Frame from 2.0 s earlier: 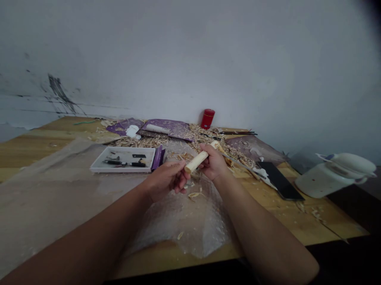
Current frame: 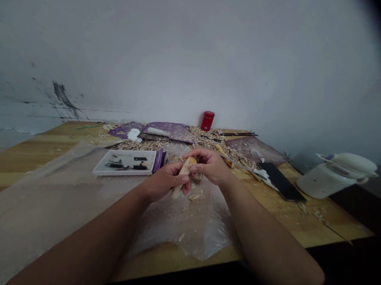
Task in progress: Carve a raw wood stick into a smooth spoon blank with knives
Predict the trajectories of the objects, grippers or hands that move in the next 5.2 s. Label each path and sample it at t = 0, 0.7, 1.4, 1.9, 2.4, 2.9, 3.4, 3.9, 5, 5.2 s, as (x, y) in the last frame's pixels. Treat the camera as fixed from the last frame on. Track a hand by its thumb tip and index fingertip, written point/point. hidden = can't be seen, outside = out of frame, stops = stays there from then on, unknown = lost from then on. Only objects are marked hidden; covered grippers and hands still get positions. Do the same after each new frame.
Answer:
pale wooden stick: (184, 176) (184, 168) (177, 182) (180, 187) (180, 187) (178, 185) (181, 188) stops
yellow and black utility knife: (236, 190) (235, 190) (200, 165) (203, 167) (204, 164) (216, 159) (202, 170) (218, 157) (218, 156) (205, 167)
left hand: (190, 178)/(193, 178) (191, 175)/(189, 171) (188, 173)/(186, 173) (190, 181)/(189, 180) (191, 179)/(188, 182) (189, 175)/(185, 177) (193, 178)/(189, 182) (195, 185)/(192, 187) (194, 184)/(190, 187) (192, 177)/(187, 180)
right hand: (194, 168)/(187, 158) (227, 186)/(230, 183) (196, 167)/(195, 164) (199, 166)/(196, 164) (200, 162)/(198, 161) (204, 156)/(208, 157) (194, 170)/(194, 168) (214, 154)/(211, 149) (212, 154)/(213, 155) (195, 165)/(196, 164)

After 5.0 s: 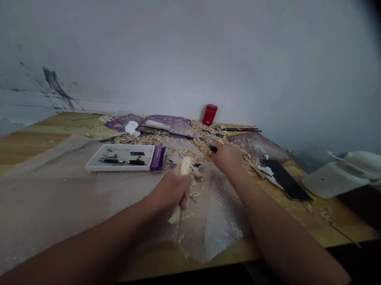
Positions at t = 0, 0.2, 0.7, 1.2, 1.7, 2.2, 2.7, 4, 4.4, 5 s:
pale wooden stick: (181, 188) (180, 187) (181, 188) (195, 213) (181, 187) (183, 190) stops
yellow and black utility knife: (221, 153) (207, 164) (205, 167) (234, 148) (205, 166) (207, 162) (210, 162) (211, 162) (207, 163) (226, 153)
left hand: (195, 182)/(192, 185) (193, 175)/(188, 178) (196, 176)/(191, 180) (208, 194)/(203, 195) (194, 173)/(190, 177) (194, 175)/(192, 181) (196, 178)/(193, 183) (194, 173)/(194, 177) (193, 173)/(192, 180) (195, 176)/(194, 186)
right hand: (214, 150)/(215, 151) (196, 162)/(197, 161) (193, 167)/(195, 165) (219, 146)/(220, 149) (193, 167)/(195, 164) (198, 162)/(195, 158) (200, 159)/(200, 157) (200, 164)/(199, 161) (198, 163)/(198, 161) (220, 148)/(220, 149)

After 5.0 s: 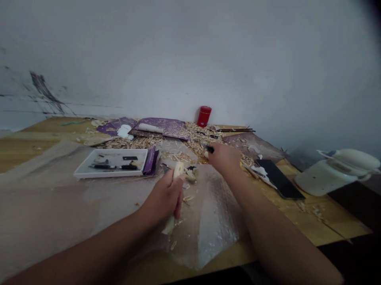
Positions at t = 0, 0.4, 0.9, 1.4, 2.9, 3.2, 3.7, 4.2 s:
pale wooden stick: (175, 195) (175, 194) (175, 195) (176, 195) (176, 195) (176, 194) (188, 215) (176, 192)
yellow and black utility knife: (219, 154) (201, 167) (201, 163) (207, 160) (203, 169) (203, 165) (236, 147) (205, 165)
left hand: (187, 179)/(186, 190) (187, 175)/(185, 183) (189, 176)/(184, 185) (187, 177)/(186, 183) (192, 181)/(186, 185) (192, 180)/(186, 186) (201, 197)/(197, 201) (191, 184)/(185, 184)
right hand: (213, 149)/(213, 150) (189, 167)/(191, 166) (192, 164)/(190, 161) (198, 158)/(198, 157) (189, 170)/(190, 165) (195, 163)/(193, 159) (220, 146)/(221, 148) (194, 163)/(195, 161)

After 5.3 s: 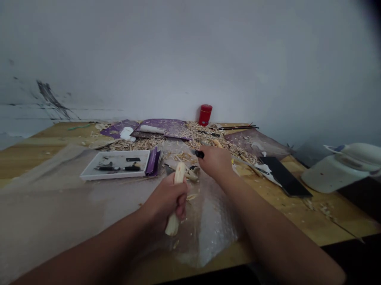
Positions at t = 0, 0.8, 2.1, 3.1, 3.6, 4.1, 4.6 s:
pale wooden stick: (177, 196) (173, 196) (174, 196) (180, 217) (176, 197) (185, 220) (178, 179)
yellow and black utility knife: (209, 157) (216, 154) (206, 164) (219, 153) (205, 164) (221, 154) (216, 158)
left hand: (191, 189)/(186, 186) (192, 192)/(189, 192) (188, 184)/(184, 184) (197, 199)/(192, 198) (187, 176)/(186, 187) (199, 192)/(195, 201) (188, 180)/(186, 181)
right hand: (201, 156)/(201, 156) (208, 150)/(209, 151) (195, 163)/(195, 162) (210, 153)/(211, 155) (195, 165)/(195, 163) (206, 154)/(209, 155) (204, 155)/(204, 155)

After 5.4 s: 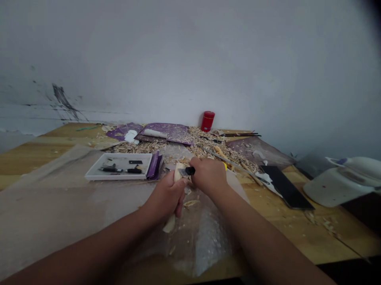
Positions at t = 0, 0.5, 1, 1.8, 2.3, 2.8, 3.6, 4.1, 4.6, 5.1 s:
pale wooden stick: (175, 195) (178, 207) (173, 200) (188, 234) (184, 190) (180, 186) (175, 195) (173, 196) (173, 201) (183, 221)
yellow and black utility knife: (202, 169) (213, 162) (200, 175) (227, 157) (214, 164) (213, 166) (201, 175) (201, 168) (210, 164) (212, 166)
left hand: (187, 178)/(184, 185) (193, 188)/(187, 198) (187, 182)/(182, 191) (201, 203)/(197, 207) (190, 189)/(195, 193) (181, 181)/(193, 189) (185, 181)/(184, 186) (186, 183)/(185, 183) (190, 188)/(186, 185) (195, 202)/(192, 199)
right hand: (193, 171)/(193, 169) (205, 159)/(206, 160) (189, 174)/(192, 173) (212, 157)/(213, 158) (204, 162)/(205, 162) (202, 164)/(204, 163) (190, 174)/(192, 171) (192, 168)/(192, 166) (201, 161)/(201, 160) (201, 164)/(201, 165)

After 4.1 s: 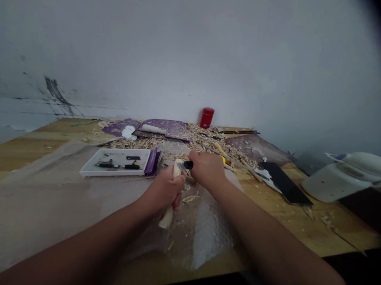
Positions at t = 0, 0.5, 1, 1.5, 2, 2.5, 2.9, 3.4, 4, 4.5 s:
pale wooden stick: (173, 191) (172, 196) (183, 216) (172, 194) (174, 201) (172, 198) (181, 222) (170, 189) (168, 181) (169, 185)
yellow and black utility knife: (201, 163) (210, 160) (211, 161) (198, 171) (213, 160) (201, 168) (224, 151) (210, 164) (210, 170) (202, 171)
left hand: (186, 178)/(185, 178) (189, 183)/(186, 180) (195, 197)/(192, 194) (186, 183)/(182, 180) (189, 192)/(186, 186) (185, 184)/(183, 180) (193, 202)/(192, 202) (176, 166)/(184, 182) (170, 159)/(183, 173) (170, 161)/(181, 163)
right hand: (192, 163)/(191, 161) (201, 157)/(201, 155) (201, 160)/(201, 161) (187, 171)/(189, 170) (202, 155)/(204, 155) (190, 167)/(191, 164) (210, 150)/(211, 152) (198, 162)/(202, 162) (197, 171)/(203, 169) (194, 170)/(190, 166)

